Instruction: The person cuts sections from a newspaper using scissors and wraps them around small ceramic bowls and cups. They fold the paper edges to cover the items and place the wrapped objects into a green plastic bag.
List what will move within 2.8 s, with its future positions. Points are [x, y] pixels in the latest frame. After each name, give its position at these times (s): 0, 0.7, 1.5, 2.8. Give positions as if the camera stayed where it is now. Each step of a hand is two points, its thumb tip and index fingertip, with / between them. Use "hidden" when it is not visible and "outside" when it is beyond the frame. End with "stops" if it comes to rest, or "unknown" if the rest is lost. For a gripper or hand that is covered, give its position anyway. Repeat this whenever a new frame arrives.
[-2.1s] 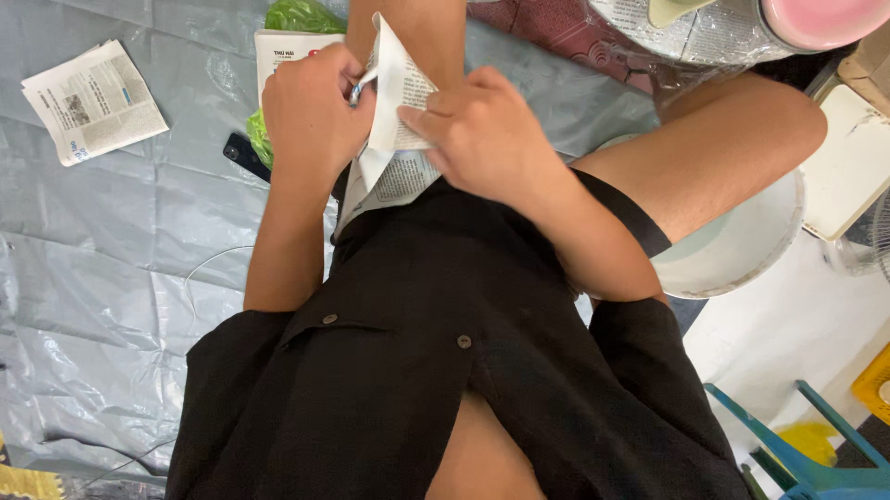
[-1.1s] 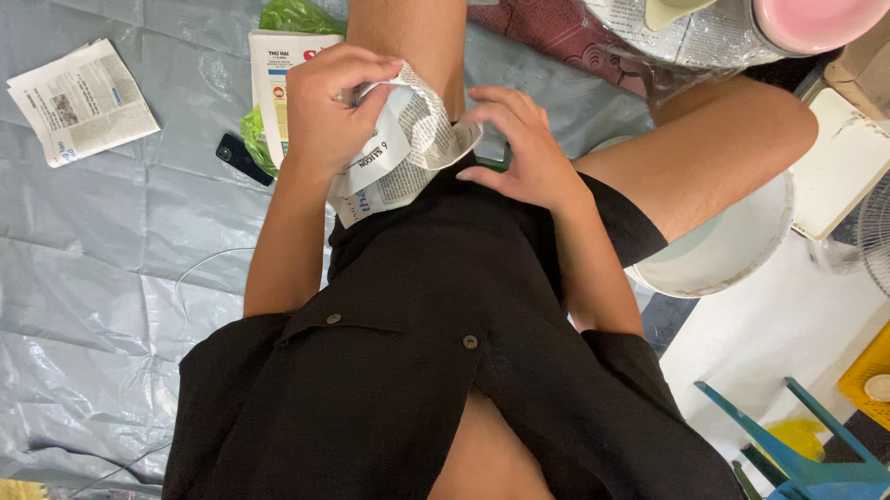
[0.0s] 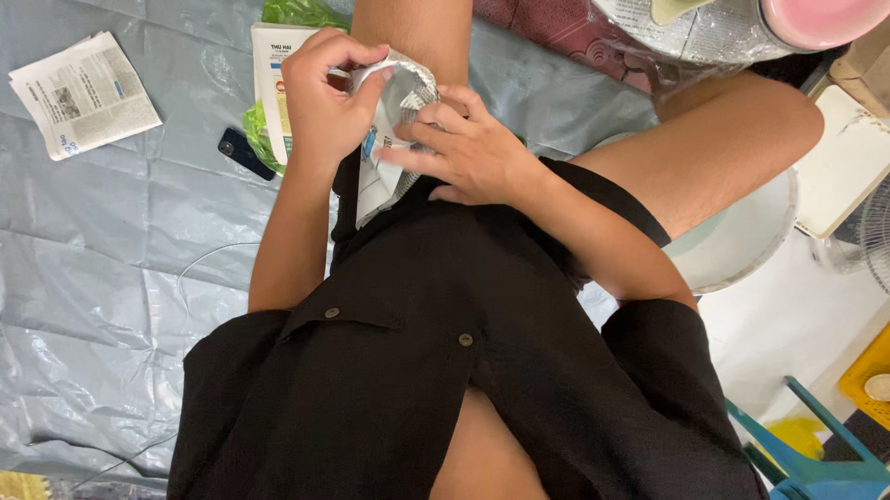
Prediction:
right hand: [432, 195]/[381, 155] [402, 152]/[405, 138] [414, 174]/[404, 126] [420, 154]/[419, 143]

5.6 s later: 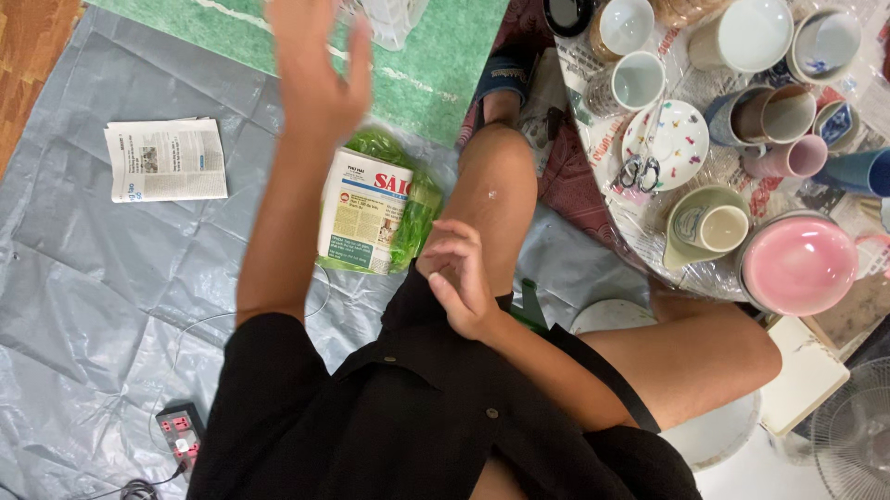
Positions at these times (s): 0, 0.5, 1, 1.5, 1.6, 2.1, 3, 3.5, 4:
newspaper sheet with blue headline: [544, 108] [544, 108] [544, 108] [544, 108] [544, 108] [546, 55] [487, 231] [421, 284] [449, 387]
left hand: [376, 58]/[370, 11] [483, 181]/[506, 161] [515, 219]/[531, 207] [520, 257]/[534, 238] [520, 254]/[539, 230] [522, 267]/[548, 237] [371, 218]/[402, 215] [341, 226]/[337, 218] [375, 255]/[371, 231]
right hand: [434, 278]/[438, 246] [478, 262]/[487, 233] [516, 222]/[520, 206] [487, 184]/[483, 175] [494, 171]/[486, 165] [514, 159]/[514, 155] [429, 333]/[433, 333] [492, 317]/[517, 291] [492, 265]/[521, 228]

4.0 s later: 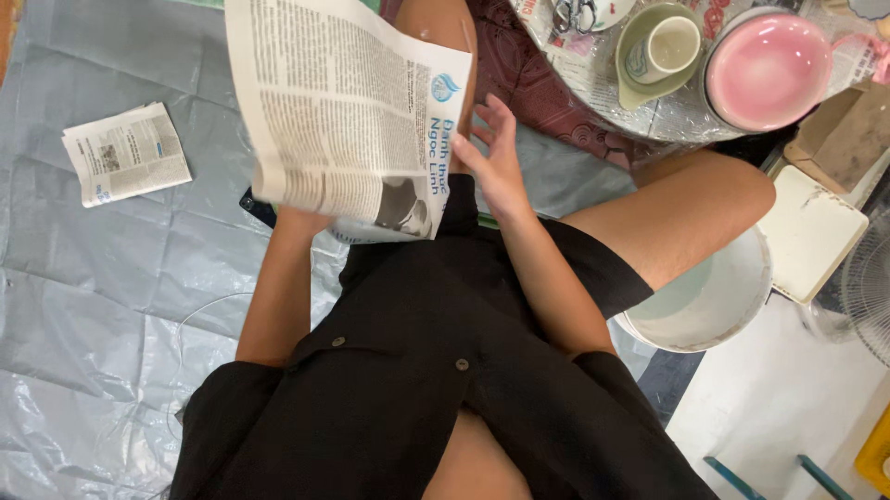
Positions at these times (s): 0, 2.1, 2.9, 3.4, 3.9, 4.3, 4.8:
newspaper sheet with blue headline: [355, 118] [365, 100] [369, 114] [370, 114] [368, 118] [379, 107] [409, 98]
silver metal scissors: [574, 10] hidden hidden [455, 121] [436, 132] [455, 127] [446, 205]
left hand: [347, 166]/[335, 143] [308, 147]/[308, 143] [313, 153]/[314, 149] [332, 145]/[335, 143] [308, 151]/[252, 120] [401, 196]/[403, 180] [412, 165]/[411, 147]

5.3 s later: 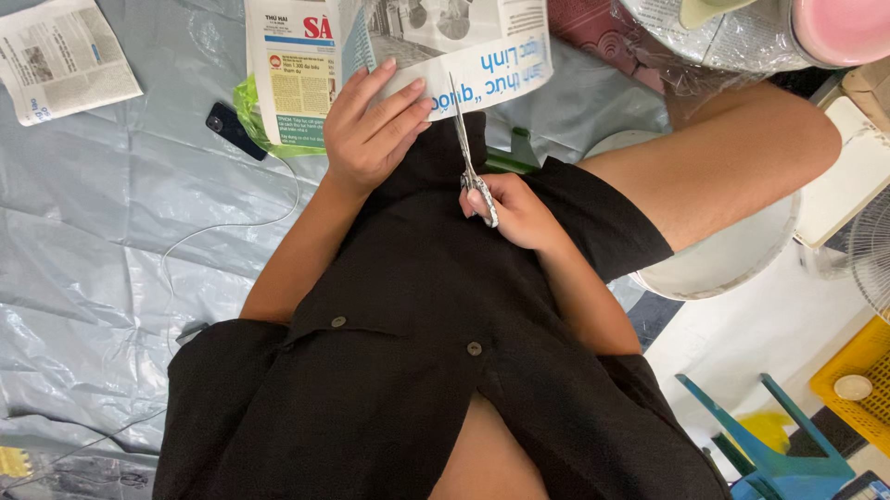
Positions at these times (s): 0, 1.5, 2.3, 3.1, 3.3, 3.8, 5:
newspaper sheet with blue headline: [442, 39] [428, 46] [435, 51] [424, 51] [431, 52] [432, 55] [420, 72]
silver metal scissors: [469, 164] [467, 168] [513, 101] [490, 121] [499, 98] [464, 160] [477, 141]
left hand: [434, 122]/[428, 101] [437, 109]/[437, 93] [423, 109]/[427, 100] [431, 126]/[443, 111] [417, 114]/[419, 104] [415, 99]/[415, 89] [447, 134]/[457, 126]
right hand: [467, 196]/[472, 215] [463, 193]/[475, 219] [501, 134]/[459, 105] [471, 170]/[444, 131] [490, 120]/[454, 134] [470, 176]/[468, 218] [471, 165]/[472, 201]

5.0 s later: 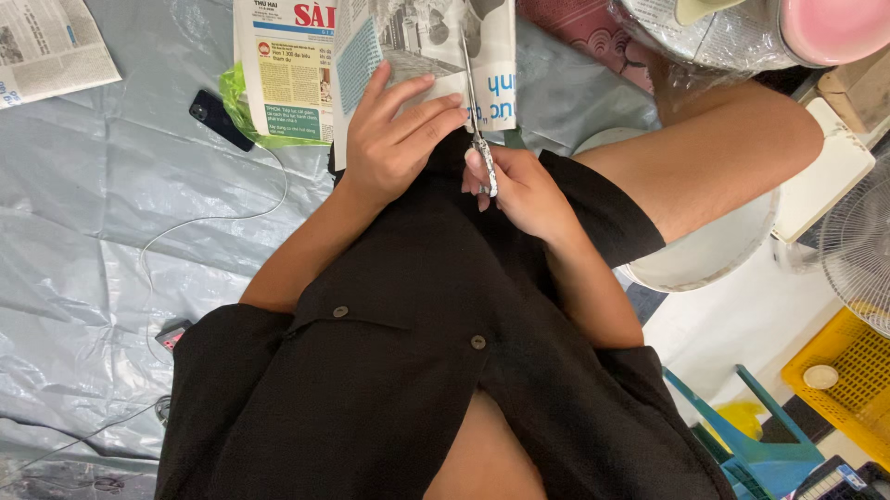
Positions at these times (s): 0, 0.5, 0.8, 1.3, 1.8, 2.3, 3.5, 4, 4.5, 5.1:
silver metal scissors: [477, 128] [510, 157] [534, 95] [503, 98] [488, 124] [472, 104] [480, 78] [478, 69] [473, 60] [493, 37]
left hand: [448, 120]/[458, 111] [452, 116]/[461, 111] [452, 129]/[460, 116] [429, 98]/[431, 89] [422, 91]/[425, 78] [435, 117]/[439, 107] [447, 150]/[455, 142] [451, 161]/[460, 152] [448, 157]/[459, 149] [458, 171]/[466, 158]
right hand: [472, 151]/[471, 189] [508, 183]/[507, 217] [559, 140]/[464, 122] [512, 113]/[473, 137] [496, 141]/[494, 190] [476, 123]/[459, 163] [488, 97]/[466, 143] [472, 90]/[464, 120] [468, 78]/[453, 114] [486, 54]/[480, 96]

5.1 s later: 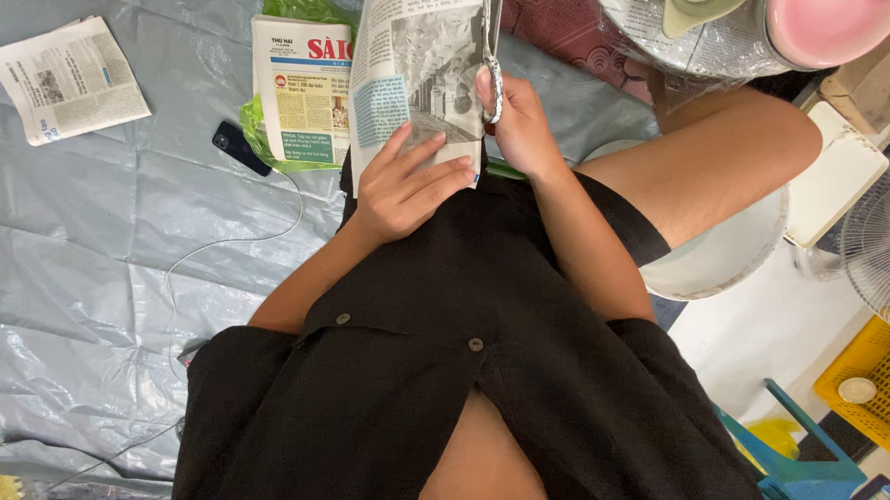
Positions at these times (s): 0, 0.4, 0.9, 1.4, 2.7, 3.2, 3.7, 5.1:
newspaper sheet with blue headline: [420, 76] [424, 78] [425, 77] [428, 80] [295, 64] [197, 72] [445, 124] [458, 113]
silver metal scissors: [491, 58] [499, 36] [497, 25] [512, 16] hidden outside stops
left hand: [460, 182]/[466, 169] [462, 190]/[468, 178] [463, 191]/[470, 181] [469, 197]/[477, 187] [209, 136]/[211, 121] [236, 224]/[247, 206] [492, 254]/[497, 255] [381, 175]/[388, 146]
right hand: [483, 73]/[480, 112] [492, 51]/[487, 92] [494, 37]/[488, 83] [513, 13]/[498, 59] unknown

